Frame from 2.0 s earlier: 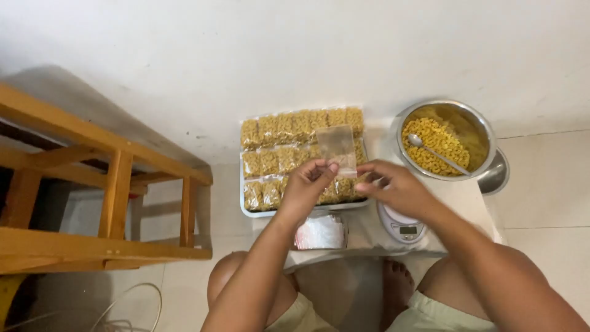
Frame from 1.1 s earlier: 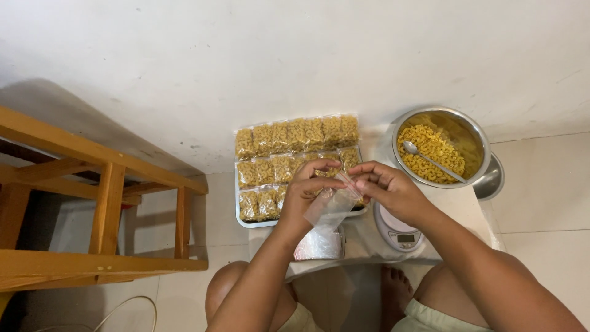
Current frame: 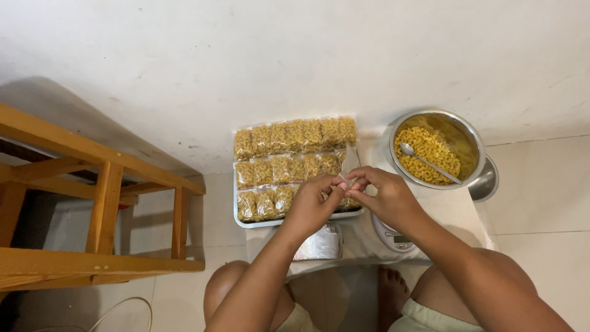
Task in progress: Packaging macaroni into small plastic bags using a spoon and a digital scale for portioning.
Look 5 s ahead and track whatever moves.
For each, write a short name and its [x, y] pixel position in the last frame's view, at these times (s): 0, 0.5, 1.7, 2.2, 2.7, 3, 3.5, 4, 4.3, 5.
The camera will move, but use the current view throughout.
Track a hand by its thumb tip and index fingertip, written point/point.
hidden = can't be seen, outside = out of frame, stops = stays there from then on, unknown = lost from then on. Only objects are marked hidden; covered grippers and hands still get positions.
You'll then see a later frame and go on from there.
small clear zip bag: [347, 171] [342, 188] [349, 189] [346, 194] [346, 184] [348, 190] [348, 191] [330, 174] stops
long metal spoon: [431, 163] [431, 163] [431, 163] [431, 163] [431, 163] [431, 163] [431, 163] [429, 167] [436, 154] [462, 144]
left hand: [345, 186]/[349, 186] [344, 188]/[343, 193] [356, 200]/[350, 170] [352, 206]/[352, 178] [339, 203]/[336, 168] [357, 209]/[354, 175] [355, 205]/[357, 181] [342, 188]/[331, 163] stops
right hand: [351, 196]/[348, 179] [348, 196]/[345, 192] [354, 191]/[354, 183] [352, 201]/[343, 198] [375, 190]/[362, 185] [359, 205]/[350, 198] [359, 206]/[353, 203] [439, 167]/[448, 161] [446, 163]/[446, 160] [465, 146]/[460, 144]

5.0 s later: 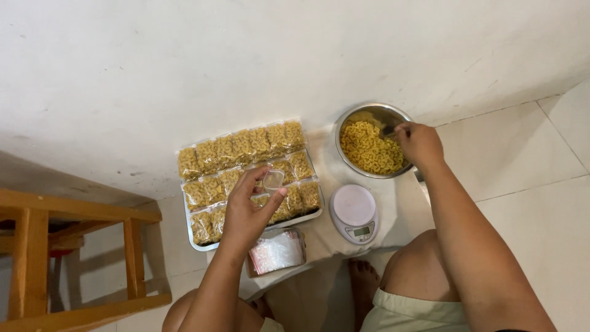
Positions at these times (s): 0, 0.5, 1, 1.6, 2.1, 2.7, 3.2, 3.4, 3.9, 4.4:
long metal spoon: [398, 132] [384, 128] [385, 137] [393, 135] [396, 133] [364, 125] [338, 152] [367, 120] [383, 134] [382, 137]
right hand: [400, 133]/[397, 132] [396, 123]/[392, 121] [399, 129]/[395, 132] [410, 126]/[405, 129] [413, 122]/[407, 127] [386, 115]/[381, 118] [360, 145]/[355, 146] [394, 110]/[384, 113] [399, 123]/[393, 127] [400, 127]/[394, 131]

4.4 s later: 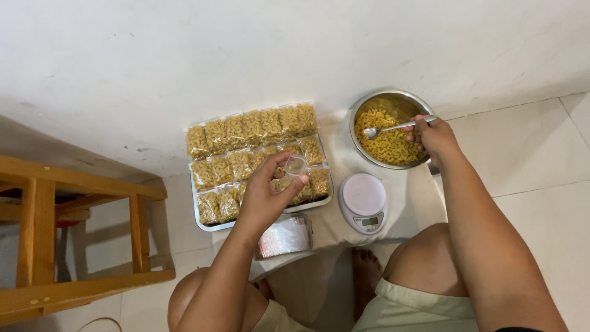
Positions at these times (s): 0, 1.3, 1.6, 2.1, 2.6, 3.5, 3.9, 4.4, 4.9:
small clear zip bag: [294, 167] [304, 173] [306, 171] [299, 171] [299, 170] [300, 170] stops
long metal spoon: [399, 126] [386, 116] [360, 140] [400, 114] [399, 123] [407, 118] [395, 110] [363, 140] [401, 116]
left hand: [303, 182]/[290, 158] [314, 187]/[302, 161] [314, 186]/[302, 162] [311, 182]/[299, 157] [310, 183]/[296, 160] [310, 183]/[299, 159] [313, 189]/[301, 163] stops
right hand: [419, 117]/[412, 121] [412, 103]/[403, 107] [385, 126]/[377, 132] [420, 103]/[413, 107] [416, 116]/[409, 118] [431, 108]/[420, 113] [423, 98]/[412, 102] [388, 127]/[377, 135] [423, 104]/[413, 110]

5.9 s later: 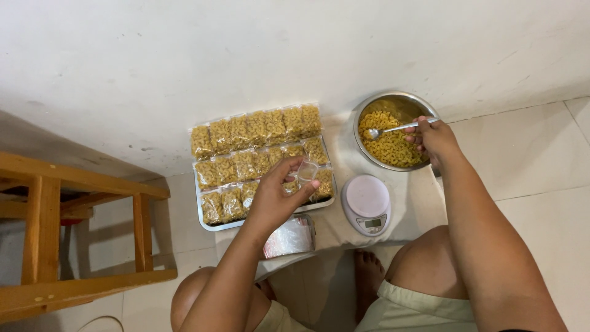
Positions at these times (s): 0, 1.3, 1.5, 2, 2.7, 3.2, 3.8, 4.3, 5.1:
long metal spoon: [401, 127] [361, 145] [392, 115] [400, 124] [400, 126] [407, 119] [401, 125] [406, 113] [385, 123]
right hand: [423, 117]/[414, 122] [387, 132]/[378, 138] [421, 104]/[411, 111] [420, 115]/[411, 118] [420, 116]/[411, 121] [431, 109]/[420, 114] [422, 115]/[413, 120] [433, 103]/[420, 108] [414, 111]/[404, 119]

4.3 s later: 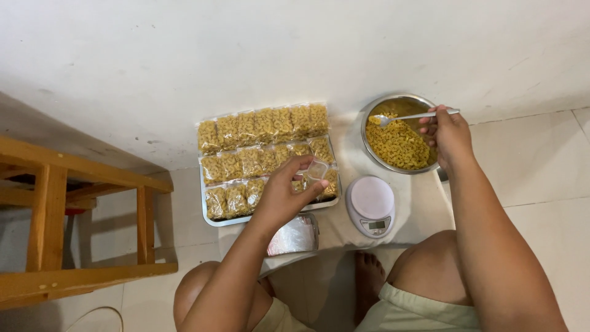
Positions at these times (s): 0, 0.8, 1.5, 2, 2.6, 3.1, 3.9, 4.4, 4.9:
small clear zip bag: [315, 172] [317, 172] [316, 173] [316, 173] [316, 172] [316, 172] [305, 154] [302, 145] [304, 152]
long metal spoon: [415, 116] [396, 125] [406, 128] [406, 132] [408, 130] [407, 114] [429, 94] [423, 128] [415, 136]
left hand: [327, 185]/[315, 160] [326, 183]/[319, 161] [329, 185]/[317, 162] [328, 186]/[317, 163] [327, 186]/[316, 162] [325, 187]/[314, 163] [317, 162]/[313, 146] [315, 158]/[302, 133] [313, 165]/[305, 143]
right hand: [443, 106]/[429, 111] [426, 114]/[415, 122] [426, 119]/[415, 124] [428, 120]/[418, 126] [431, 120]/[421, 125] [435, 103]/[423, 107] [465, 79]/[449, 89] [446, 118]/[437, 121] [436, 128]/[427, 131]

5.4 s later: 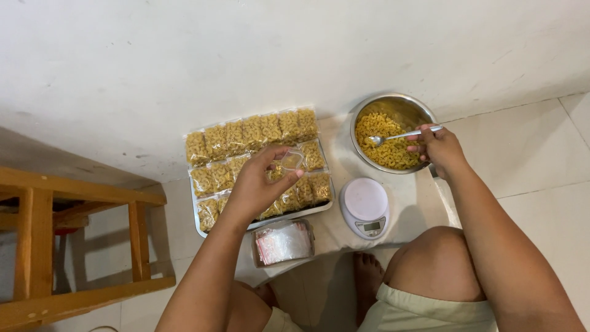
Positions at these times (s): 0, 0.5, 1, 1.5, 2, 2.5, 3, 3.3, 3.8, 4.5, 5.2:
small clear zip bag: [290, 162] [293, 164] [310, 173] [306, 172] [296, 164] [294, 164] [295, 165] stops
long metal spoon: [404, 135] [409, 127] [378, 132] [376, 135] [406, 126] [400, 132] [400, 134] [397, 133] [406, 120] [365, 138] [406, 126]
left hand: [300, 172]/[291, 150] [302, 175]/[293, 152] [318, 188]/[309, 164] [316, 184]/[308, 159] [303, 177]/[297, 154] [304, 174]/[296, 151] [305, 176]/[296, 153] [306, 175]/[296, 152] [306, 178]/[296, 154] [310, 181]/[301, 159] [307, 178]/[298, 154]
right hand: [424, 125]/[417, 129] [434, 117]/[424, 122] [408, 115]/[397, 120] [403, 127]/[391, 132] [427, 117]/[418, 121] [420, 125]/[410, 128] [420, 124]/[411, 128] [417, 125]/[408, 128] [430, 113]/[420, 115] [391, 133]/[382, 133] [428, 116]/[419, 119]

